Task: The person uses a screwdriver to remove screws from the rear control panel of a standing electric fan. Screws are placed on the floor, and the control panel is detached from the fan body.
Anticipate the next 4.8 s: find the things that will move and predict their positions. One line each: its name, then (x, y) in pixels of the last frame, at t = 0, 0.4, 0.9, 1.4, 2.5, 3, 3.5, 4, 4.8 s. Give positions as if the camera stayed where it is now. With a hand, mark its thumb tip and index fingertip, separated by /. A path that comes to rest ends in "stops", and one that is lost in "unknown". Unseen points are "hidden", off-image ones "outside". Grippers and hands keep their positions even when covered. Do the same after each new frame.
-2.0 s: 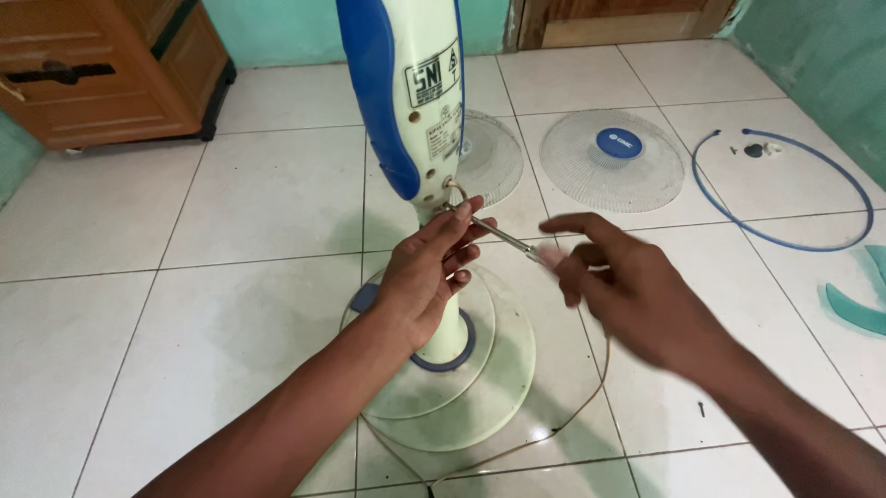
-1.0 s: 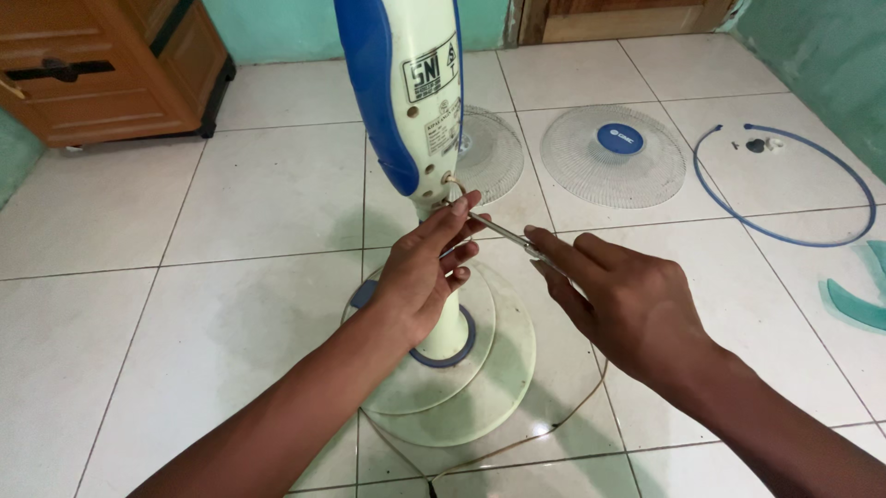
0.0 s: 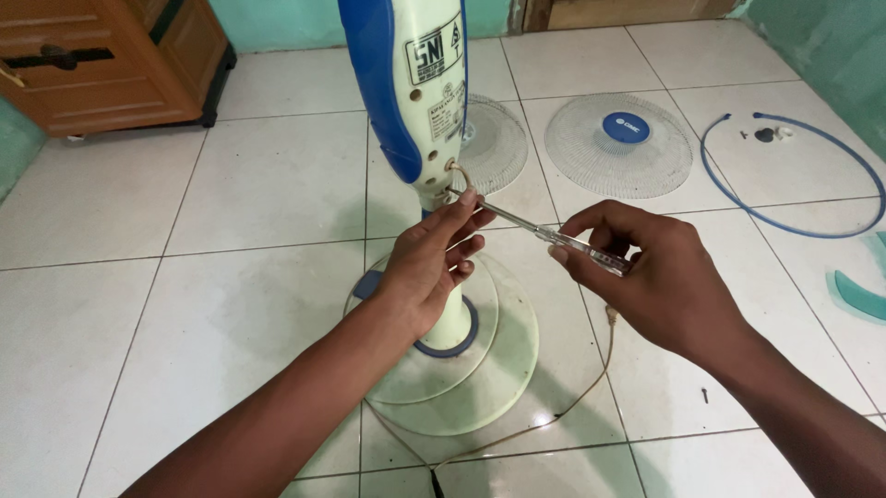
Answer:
right hand: (561, 258)/(567, 241) (566, 246)/(556, 251) (563, 255)/(558, 246) (562, 257)/(557, 240) (564, 256)/(561, 239) (567, 256)/(557, 243) (561, 242)/(562, 269) (563, 247)/(558, 258) (558, 253)/(555, 252)

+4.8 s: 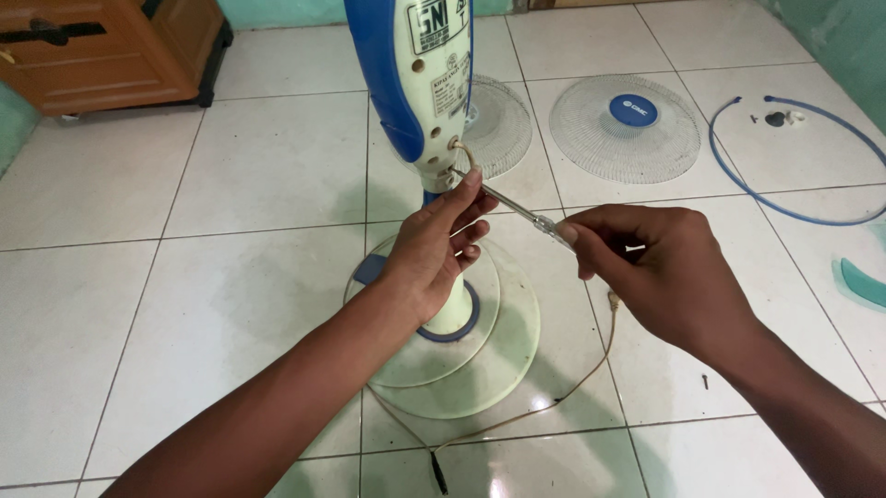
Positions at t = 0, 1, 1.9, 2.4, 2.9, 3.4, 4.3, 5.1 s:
right hand: (566, 238)/(563, 236) (556, 229)/(539, 237) (562, 215)/(535, 244) (558, 224)/(536, 235) (557, 251)/(538, 206) (571, 213)/(522, 241) (551, 249)/(544, 214) (560, 229)/(544, 223)

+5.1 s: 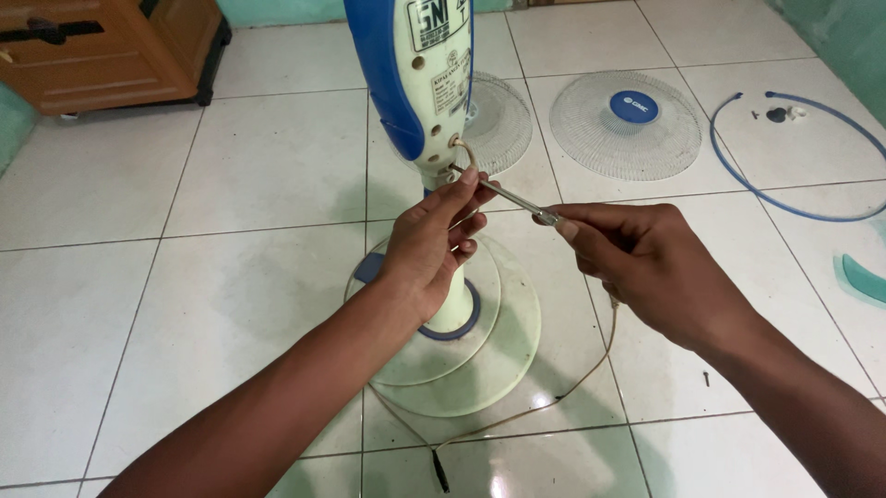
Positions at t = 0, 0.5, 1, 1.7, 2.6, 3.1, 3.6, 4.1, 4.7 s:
right hand: (561, 227)/(544, 221) (562, 254)/(537, 198) (564, 236)/(546, 221) (556, 248)/(543, 208) (571, 221)/(530, 247) (566, 220)/(530, 245) (566, 249)/(549, 206) (572, 221)/(529, 240) (562, 228)/(532, 229)

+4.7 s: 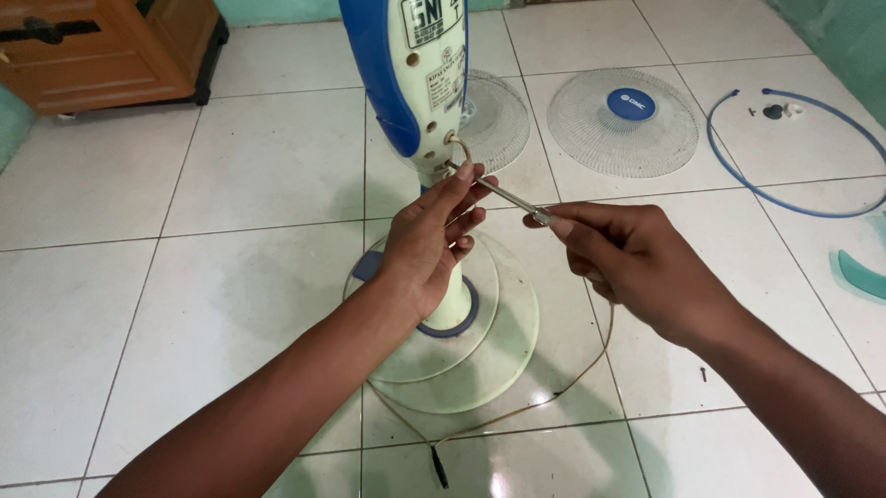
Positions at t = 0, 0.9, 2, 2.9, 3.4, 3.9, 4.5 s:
right hand: (561, 225)/(531, 226) (559, 239)/(543, 208) (548, 245)/(541, 205) (555, 218)/(524, 230) (563, 240)/(546, 214) (565, 233)/(540, 232) (560, 248)/(547, 225)

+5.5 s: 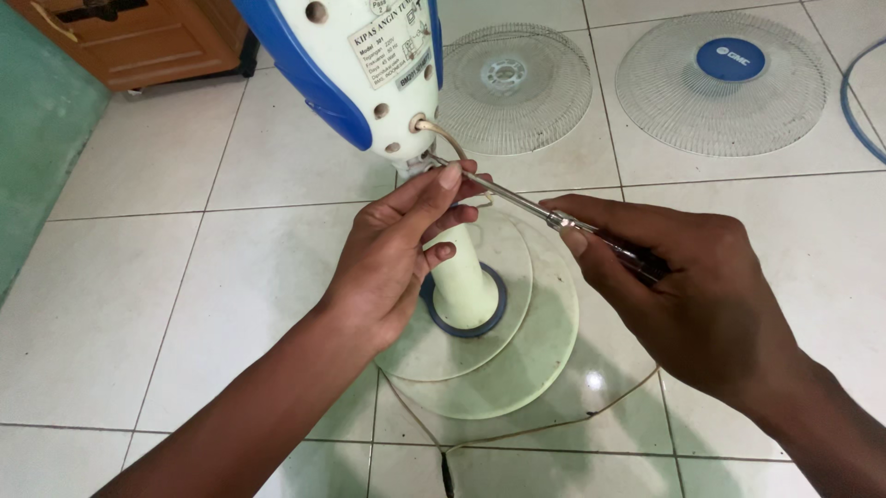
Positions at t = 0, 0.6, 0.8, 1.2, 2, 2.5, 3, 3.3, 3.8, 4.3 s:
screwdriver with clear handle: (551, 217) (552, 220) (549, 224) (554, 223) (544, 228) (542, 233) (540, 239) (539, 229) (548, 238) (506, 201)
left hand: (449, 175)/(478, 177) (423, 206)/(405, 211) (385, 145)/(316, 88) (432, 62)/(393, 15) (429, 47)/(408, 17) (432, 47)/(411, 14) (430, 47)/(407, 18) (428, 48)/(408, 17) (424, 46)/(405, 16) (426, 37)/(407, 12)
right hand: (576, 244)/(558, 204) (569, 252)/(558, 207) (566, 253)/(555, 214) (581, 245)/(554, 216) (570, 249)/(539, 225) (567, 255)/(534, 232) (574, 247)/(515, 249) (542, 252)/(517, 213) (578, 223)/(516, 251) (536, 249)/(507, 187)

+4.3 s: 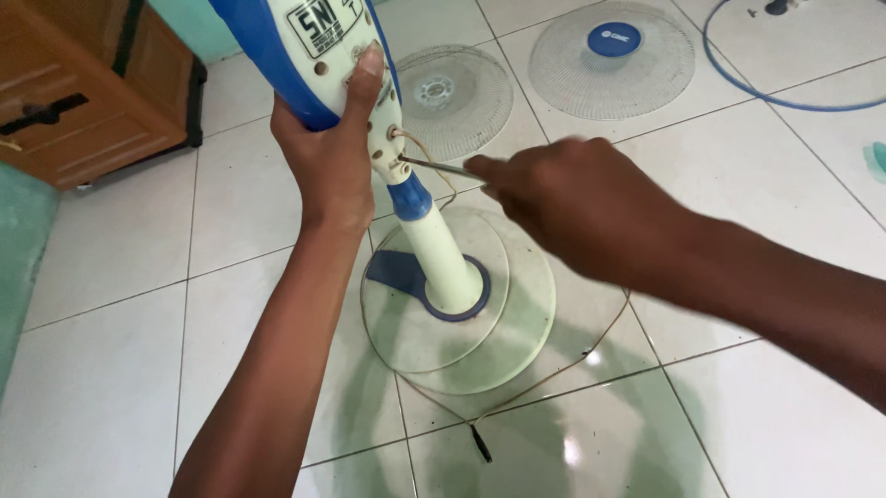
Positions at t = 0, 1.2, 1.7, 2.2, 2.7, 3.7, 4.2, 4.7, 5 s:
screwdriver with clear handle: (464, 172) (497, 170) (457, 167) (483, 172) (487, 170) (494, 177) (489, 169) (459, 160) (484, 162)
right hand: (496, 202)/(462, 161) (506, 152)/(499, 202) (522, 191)/(472, 152) (485, 160)/(488, 205) (473, 186)/(497, 177) (479, 159)/(480, 206) (478, 187)/(508, 177) (492, 172)/(470, 150) (475, 168)/(499, 164)

